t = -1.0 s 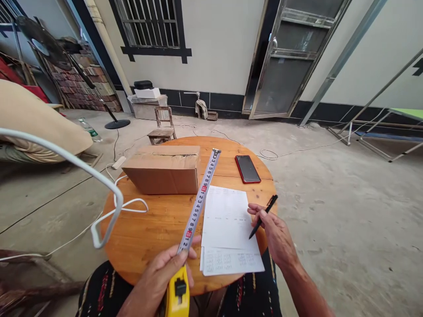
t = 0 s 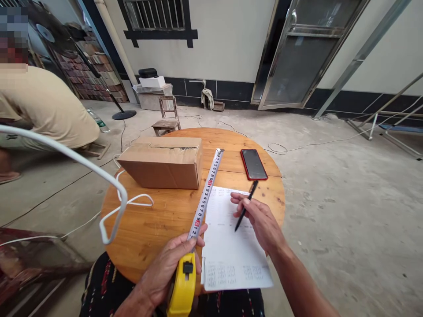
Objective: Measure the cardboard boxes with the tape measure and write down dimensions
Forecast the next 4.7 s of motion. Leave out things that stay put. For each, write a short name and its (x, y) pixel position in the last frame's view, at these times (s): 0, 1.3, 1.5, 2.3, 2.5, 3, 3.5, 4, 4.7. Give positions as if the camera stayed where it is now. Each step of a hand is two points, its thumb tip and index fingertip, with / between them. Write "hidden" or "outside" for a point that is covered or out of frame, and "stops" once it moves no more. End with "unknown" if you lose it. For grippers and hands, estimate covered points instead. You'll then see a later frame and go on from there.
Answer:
yellow tape measure: (183, 282) (180, 276) (178, 276) (195, 258) (203, 243) (200, 243) (202, 244) (200, 243) (199, 242)
black pen: (247, 205) (237, 199) (237, 200) (246, 192) (243, 188) (242, 186) (239, 182) (271, 199) (252, 197)
white paper sheets: (233, 238) (237, 234) (237, 234) (236, 233) (236, 232) (236, 232) (241, 226) (242, 233) (242, 233)
left hand: (199, 237)/(203, 245) (195, 232)/(203, 241) (194, 231)/(203, 243) (203, 217)/(212, 220) (210, 210)/(217, 213) stops
right hand: (245, 198)/(238, 211) (235, 194)/(231, 203) (236, 194)/(232, 204) (235, 191)/(232, 193) (230, 188)/(228, 191) (230, 186)/(228, 190) (229, 183)/(225, 187) (251, 198)/(249, 198) (234, 196)/(231, 198)

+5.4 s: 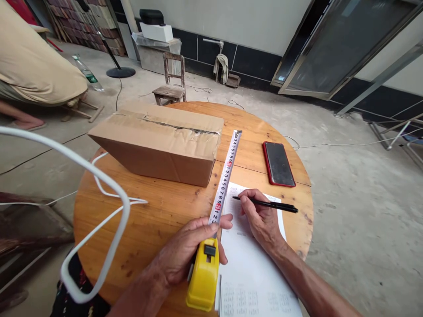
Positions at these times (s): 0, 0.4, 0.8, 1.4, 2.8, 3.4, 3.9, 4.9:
left hand: (218, 223)/(230, 226) (217, 220)/(230, 221) (217, 220)/(230, 221) (217, 220)/(230, 220) (219, 217)/(233, 217) stops

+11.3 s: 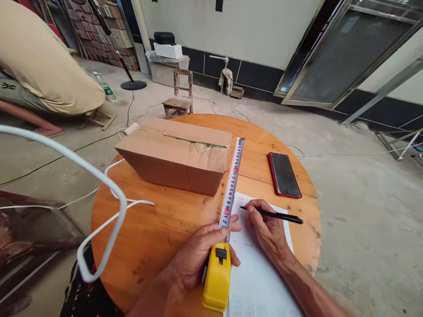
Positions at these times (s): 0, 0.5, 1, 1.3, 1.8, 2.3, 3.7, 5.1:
yellow tape measure: (217, 275) (218, 276) (216, 258) stops
left hand: (228, 227)/(240, 227) (230, 224)/(238, 224) (228, 214)/(236, 215) stops

